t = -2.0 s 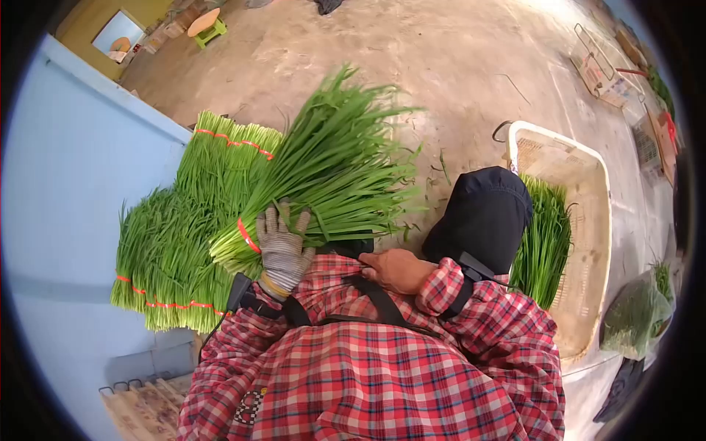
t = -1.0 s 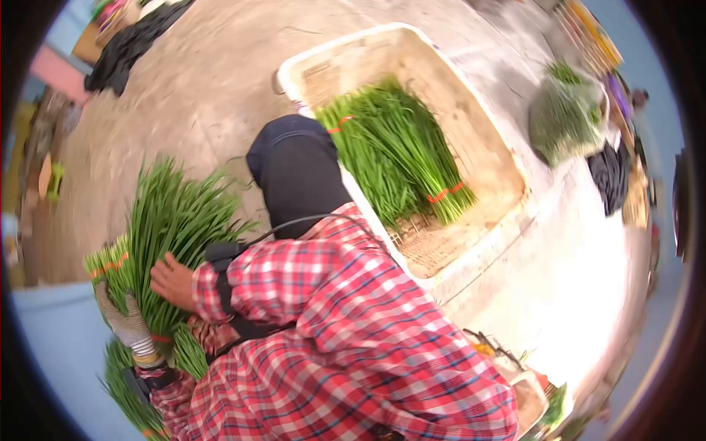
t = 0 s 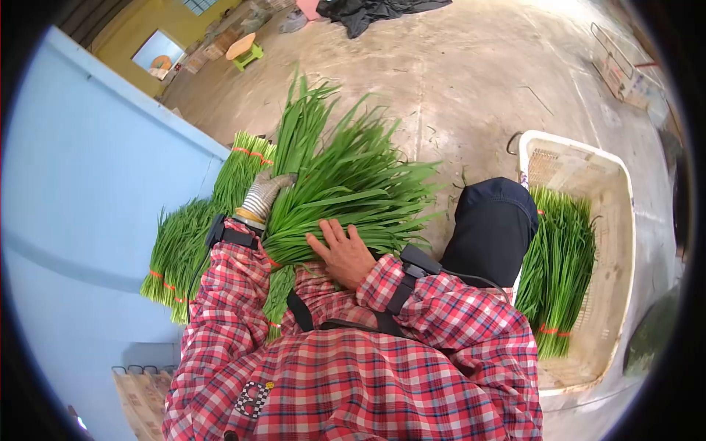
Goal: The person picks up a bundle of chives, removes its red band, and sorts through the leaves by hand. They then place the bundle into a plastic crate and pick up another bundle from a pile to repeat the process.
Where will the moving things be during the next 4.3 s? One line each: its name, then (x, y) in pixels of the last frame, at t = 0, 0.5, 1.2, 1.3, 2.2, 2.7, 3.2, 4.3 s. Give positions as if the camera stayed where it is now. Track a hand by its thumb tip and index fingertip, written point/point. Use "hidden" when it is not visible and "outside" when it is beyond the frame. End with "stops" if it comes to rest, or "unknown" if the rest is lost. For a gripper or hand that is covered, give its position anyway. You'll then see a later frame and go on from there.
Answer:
chive bundle with red band: (336, 198) (325, 208) (317, 203) (317, 191) (443, 191) (472, 239) (627, 181) (556, 290)
left hand: (290, 179)/(293, 173) (270, 179)/(260, 159) (293, 246)/(258, 198) (287, 229)/(264, 170) (493, 237)/(517, 223) (470, 322)/(495, 329) (558, 190)/(603, 210) (407, 246)/(405, 225)
right hand: (328, 256)/(309, 233) (334, 255)/(313, 222) (344, 223)/(339, 196) (352, 215)/(343, 192) (509, 208)/(535, 146) (517, 266)/(503, 273) (651, 217)/(638, 206) (545, 329)/(567, 303)

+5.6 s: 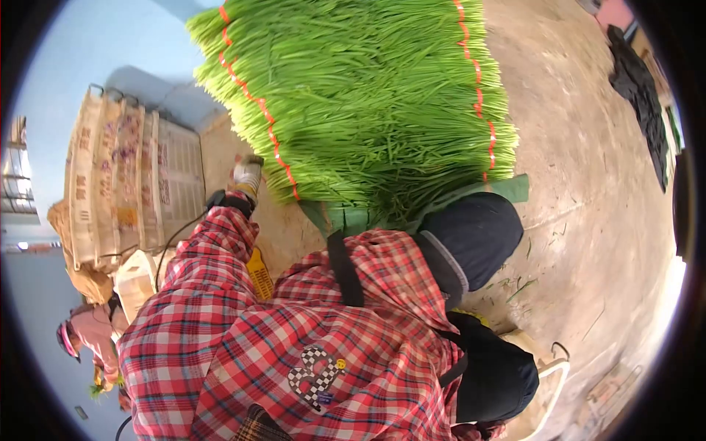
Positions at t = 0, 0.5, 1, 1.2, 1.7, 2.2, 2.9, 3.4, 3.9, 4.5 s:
chive bundle with red band: hidden hidden hidden hidden (462, 120) (469, 138) (614, 333) (596, 302) (550, 243) (558, 239)
left hand: (258, 161)/(263, 157) (372, 167)/(376, 161) (391, 218)/(397, 210) (366, 231)/(371, 227) (494, 149)/(497, 115) (489, 154)/(498, 120) (590, 272)/(646, 257) (572, 302)/(576, 275) (527, 218)/(536, 207) (527, 209)/(535, 205)
right hand: (527, 380)/(535, 378) (549, 387)/(552, 380) (539, 394)/(543, 393) (540, 390)/(544, 389) (542, 387)/(542, 385) (540, 389)/(538, 387) (608, 356)/(608, 296) (515, 324)/(557, 290) (484, 318)/(499, 297) (583, 352)/(584, 347)

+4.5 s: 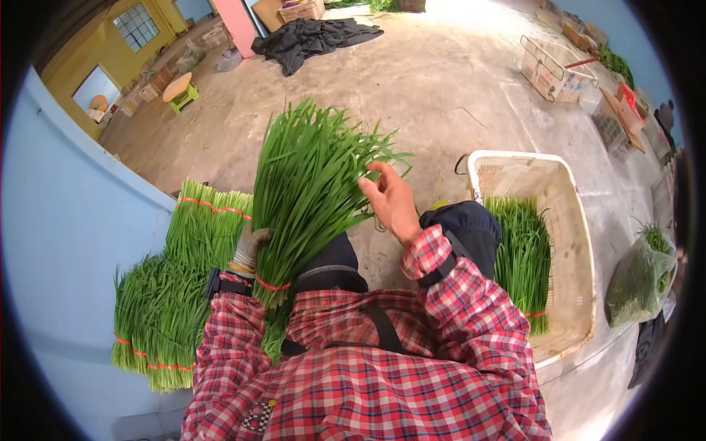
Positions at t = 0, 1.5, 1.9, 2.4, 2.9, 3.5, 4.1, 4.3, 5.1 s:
chive bundle with red band: (303, 204) (289, 220) (286, 212) (286, 213) (291, 216) (290, 220) (280, 225) (280, 223) (282, 217)
thin withered chive leaf: hidden hidden hidden hidden hidden (281, 205) (370, 121) (444, 107) hidden
left hand: (267, 233)/(273, 223) (259, 233)/(256, 226) (259, 232)/(258, 227) (262, 235)/(265, 232) (266, 232)/(274, 231) (266, 236)/(271, 229) (244, 242)/(249, 238) (248, 240)/(250, 235) (253, 236)/(258, 229)
right hand: (364, 183)/(368, 179) (311, 282)/(300, 246) (295, 263)/(294, 223) (310, 258)/(304, 223) (301, 196)/(291, 182) (291, 212)/(294, 210) (382, 100)/(372, 98) (452, 118)/(453, 105) (311, 261)/(310, 230)

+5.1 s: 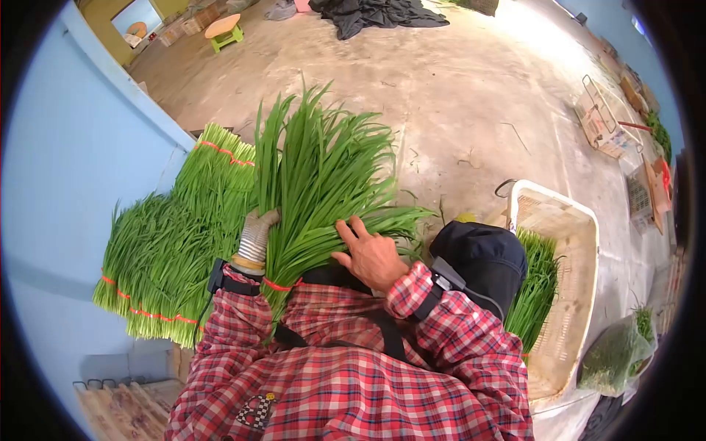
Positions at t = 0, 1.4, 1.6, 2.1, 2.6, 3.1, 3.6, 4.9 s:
chive bundle with red band: (314, 198) (340, 224) (339, 222) (341, 229) (346, 231) (353, 224) (347, 220) (337, 226)
left hand: (277, 212)/(284, 205) (332, 272)/(336, 232) (333, 273)/(335, 236) (308, 258)/(312, 229) (326, 216)/(316, 190) (316, 211)/(318, 206) (296, 203)/(298, 193) (291, 204)/(298, 202)
right hand: (336, 256)/(343, 222) (376, 278)/(370, 255) (396, 294)/(392, 269) (348, 275)/(334, 252) (360, 288)/(348, 265) (336, 281)/(332, 247) (343, 285)/(335, 257) (469, 203)/(466, 197)

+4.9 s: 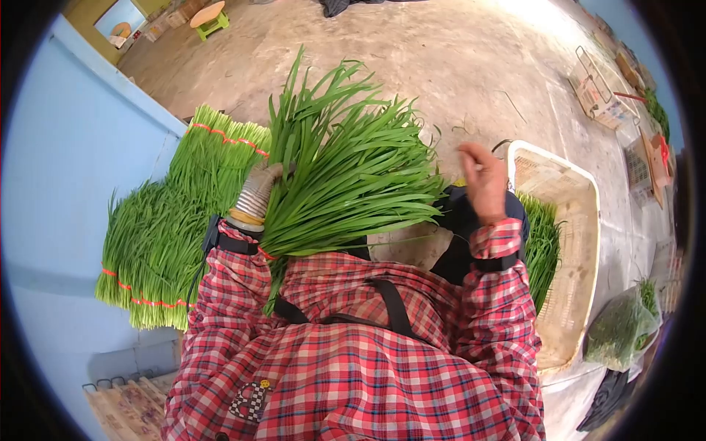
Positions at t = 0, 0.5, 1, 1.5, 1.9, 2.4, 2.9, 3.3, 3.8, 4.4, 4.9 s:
chive bundle with red band: (331, 187) (336, 185) (334, 182) (332, 194) (316, 199) (359, 210) (596, 211) (517, 268) (510, 271) (502, 277) (500, 261)
left hand: (282, 167)/(289, 166) (286, 166)/(290, 162) (298, 164)/(290, 160) (343, 161)/(340, 124) (262, 200)/(274, 186) (322, 229)/(329, 213) (597, 240)/(597, 201) (438, 192)/(436, 177) (391, 208)/(386, 202) (395, 219)/(395, 214) (395, 219)/(395, 214)
right hand: (464, 154)/(461, 149) (390, 167)/(390, 152) (400, 147)/(400, 145) (355, 224)/(345, 196) (348, 234)/(325, 211) (370, 239)/(361, 221) (601, 206)/(627, 180) (509, 298)/(528, 285) (484, 307)/(510, 290) (494, 309)/(512, 291) (480, 294)/(497, 269)

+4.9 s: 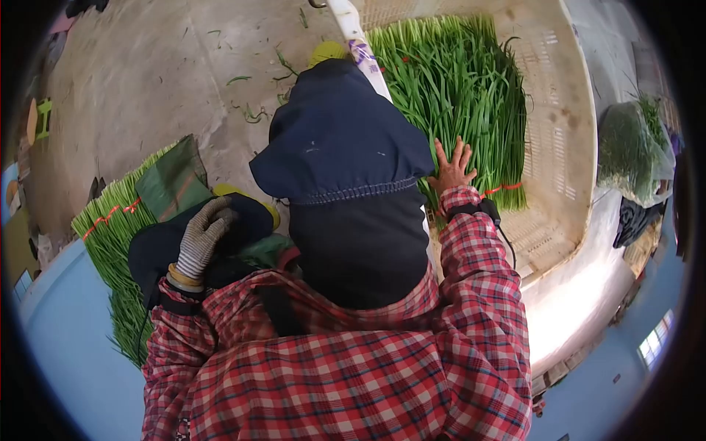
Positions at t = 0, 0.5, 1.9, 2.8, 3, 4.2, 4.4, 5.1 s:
chive bundle with red band: (436, 127) (474, 198) stops
chive bundle with red band: hidden hidden (174, 225) (184, 199) (118, 218) (148, 291) (141, 301) (146, 264)
left hand: (224, 221)/(229, 201) (226, 221)/(229, 201) (174, 188)/(160, 192) (175, 180)/(171, 174) (93, 214)/(95, 204) (148, 329)/(147, 304) (178, 354)/(186, 340) (139, 297)/(113, 272)
right hand: (429, 180)/(436, 139) (486, 190)/(492, 166) (298, 128)/(330, 90) (305, 119)/(325, 99) (321, 124)/(332, 102) (151, 285)/(133, 285) (144, 275)/(127, 276) (67, 286)/(67, 285)

